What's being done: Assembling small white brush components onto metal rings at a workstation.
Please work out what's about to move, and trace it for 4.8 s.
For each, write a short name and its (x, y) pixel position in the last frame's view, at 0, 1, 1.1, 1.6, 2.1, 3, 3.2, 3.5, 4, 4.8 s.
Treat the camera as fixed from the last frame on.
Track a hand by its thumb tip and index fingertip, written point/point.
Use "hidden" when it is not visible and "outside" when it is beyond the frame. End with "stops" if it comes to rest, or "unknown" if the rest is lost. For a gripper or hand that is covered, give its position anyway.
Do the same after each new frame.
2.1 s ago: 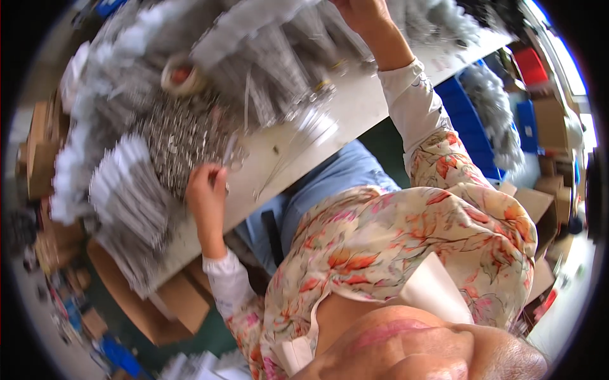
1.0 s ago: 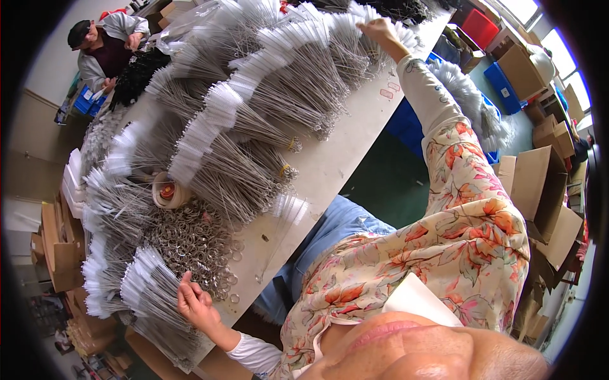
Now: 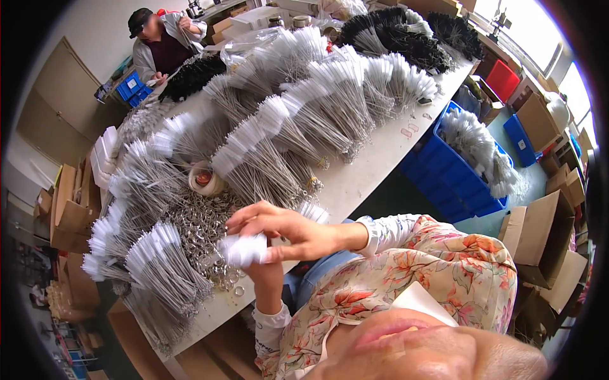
small set of white wire brushes: (311, 214) (311, 214) (311, 214) (311, 214) (301, 223) (288, 266) (294, 260) (293, 261) (281, 271) (257, 302)
bunch of white wire brushes: (245, 250) (245, 232) (282, 238) (282, 263) (375, 175) (284, 263) (281, 261) (282, 262) (275, 271) (252, 313)
metal ring: (266, 269) (266, 269) (266, 269) (267, 268) (267, 268) (266, 267) (261, 261) (258, 260) (257, 260) (236, 304)
left hand: (262, 230)/(258, 224) (215, 266)/(190, 259) (206, 263)/(170, 236) (281, 272)/(270, 261) (268, 267)/(263, 271) (267, 270)/(257, 258) (261, 267)/(248, 255) (256, 263)/(246, 249) (247, 260)/(251, 256) (220, 306)/(224, 301)
right hand: (264, 259)/(239, 240) (258, 230)/(257, 236) (261, 247)/(260, 250) (279, 266)/(286, 270) (341, 191)/(338, 190) (280, 259)/(281, 266) (264, 254)/(265, 259) (263, 258)/(266, 258) (271, 260)/(269, 260) (249, 300)/(247, 300)

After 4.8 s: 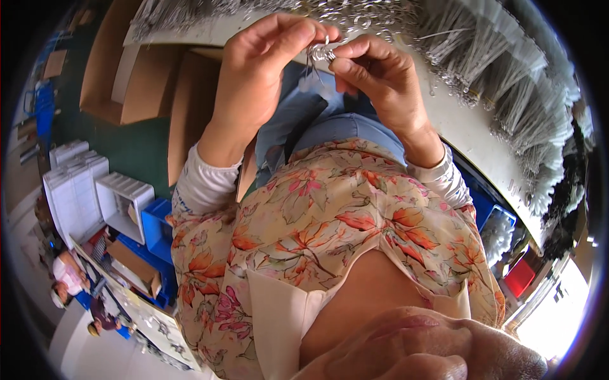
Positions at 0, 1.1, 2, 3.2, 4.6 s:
left hand: (310, 25)/(322, 28) (248, 155)/(248, 156) outside unknown
right hand: (337, 65)/(332, 62) (301, 101)/(300, 102) (419, 68)/(411, 69) outside (540, 55)/(540, 59)

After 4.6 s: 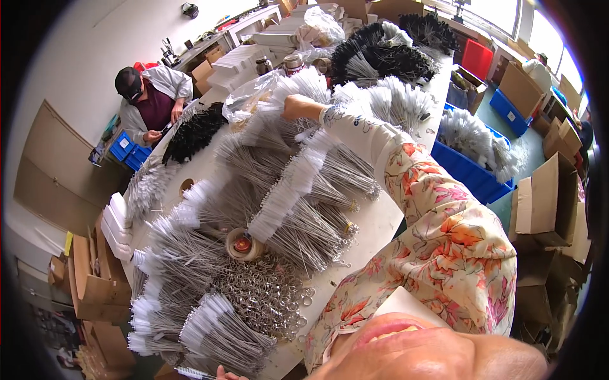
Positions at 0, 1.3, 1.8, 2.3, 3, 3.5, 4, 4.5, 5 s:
single white wire brush: (202, 375) (213, 373) (215, 372) (216, 372) (222, 374) (226, 375) (232, 377) (231, 376) (226, 361)
bunch of assorted white wire brushes: hidden (276, 61) (280, 53) (280, 54) (275, 76) (271, 86) (271, 105) (262, 94) (244, 72)
left hand: (219, 379)/(225, 369) (229, 377)/(243, 378) (230, 376)/(244, 376) (231, 377)/(245, 376) (233, 376)/(242, 371) (237, 379)/(239, 368) outside/(248, 371) (243, 378)/(248, 369) (235, 363)/(244, 357)
right hand: (287, 116)/(289, 113) (271, 77)/(277, 76) (274, 68)/(283, 68) (279, 59)/(281, 71) (275, 83)/(278, 92) (272, 93)/(275, 102) (269, 105)/(275, 115) (265, 107)/(270, 114) (233, 73)/(230, 77)

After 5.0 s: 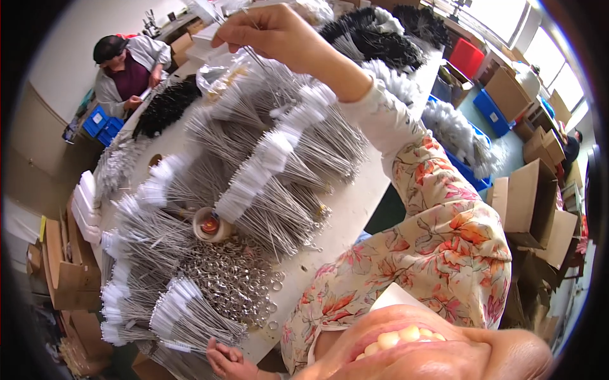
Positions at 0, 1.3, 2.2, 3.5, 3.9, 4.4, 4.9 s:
single white wire brush: (198, 347) (232, 279) (276, 279) (229, 290) (225, 301) (226, 297) (230, 301)
bunch of assorted white wire brushes: (238, 36) (255, 217) (290, 157) (281, 46) (210, 119) (209, 123) (207, 110)
left hand: (207, 348)/(216, 342) (264, 282)/(274, 273) (297, 282)/(302, 277) (243, 305)/(261, 284) (238, 308)/(257, 299) (244, 307)/(261, 301) (251, 311)/(264, 304)
right hand: (226, 35)/(222, 40) (258, 248)/(251, 247) (281, 145)/(274, 151) (282, 56)/(290, 52) (216, 131)/(220, 119) (217, 138)/(219, 127) (216, 130)/(218, 120)

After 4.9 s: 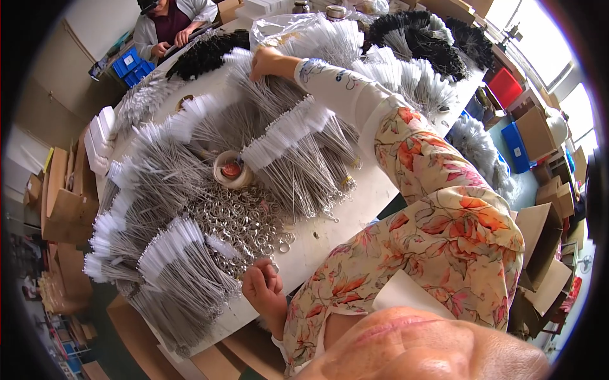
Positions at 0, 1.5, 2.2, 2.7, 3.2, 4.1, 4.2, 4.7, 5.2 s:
bunch of assorted white wire brushes: (247, 61) (310, 205) (321, 237) (378, 199) (387, 177) (310, 212) (308, 214) (289, 251) (277, 258)
left hand: (251, 268)/(266, 263) (309, 175)/(303, 169) (322, 245)/(311, 240) (319, 241)/(314, 233) (251, 209)/(248, 204) (264, 262)/(254, 249) (265, 265)/(255, 251) (260, 263)/(249, 251) (258, 267)/(251, 250)
right hand: (253, 81)/(256, 73) (314, 149)/(302, 155) (320, 243)/(323, 247) (350, 229)/(348, 227) (362, 204)/(363, 204) (285, 261)/(280, 261) (285, 265)/(279, 268) (266, 257)/(265, 258) (272, 263)/(271, 264)

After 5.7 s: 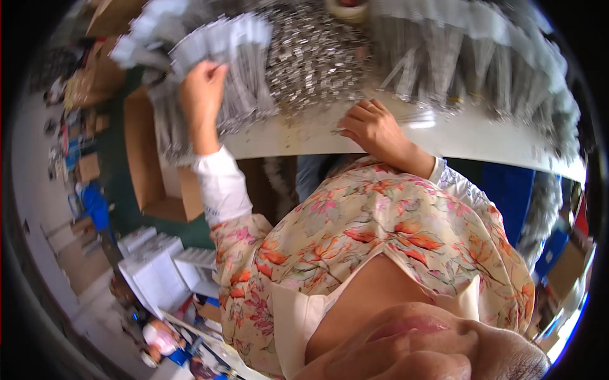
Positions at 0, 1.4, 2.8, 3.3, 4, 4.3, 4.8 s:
few thin wire brushes: hidden (176, 106) (113, 124) (136, 119) hidden hidden hidden
bunch of white-bristled wire brushes: hidden (516, 61) hidden (576, 114) (317, 124) (389, 100) (365, 123)
left hand: (223, 67)/(214, 67) (191, 112)/(181, 114) (128, 126)/(128, 121) (154, 121)/(169, 110) (349, 69)/(348, 61) (369, 102)/(366, 80) (360, 134)/(355, 109)
right hand: (348, 129)/(347, 125) (515, 66)/(510, 60) unknown

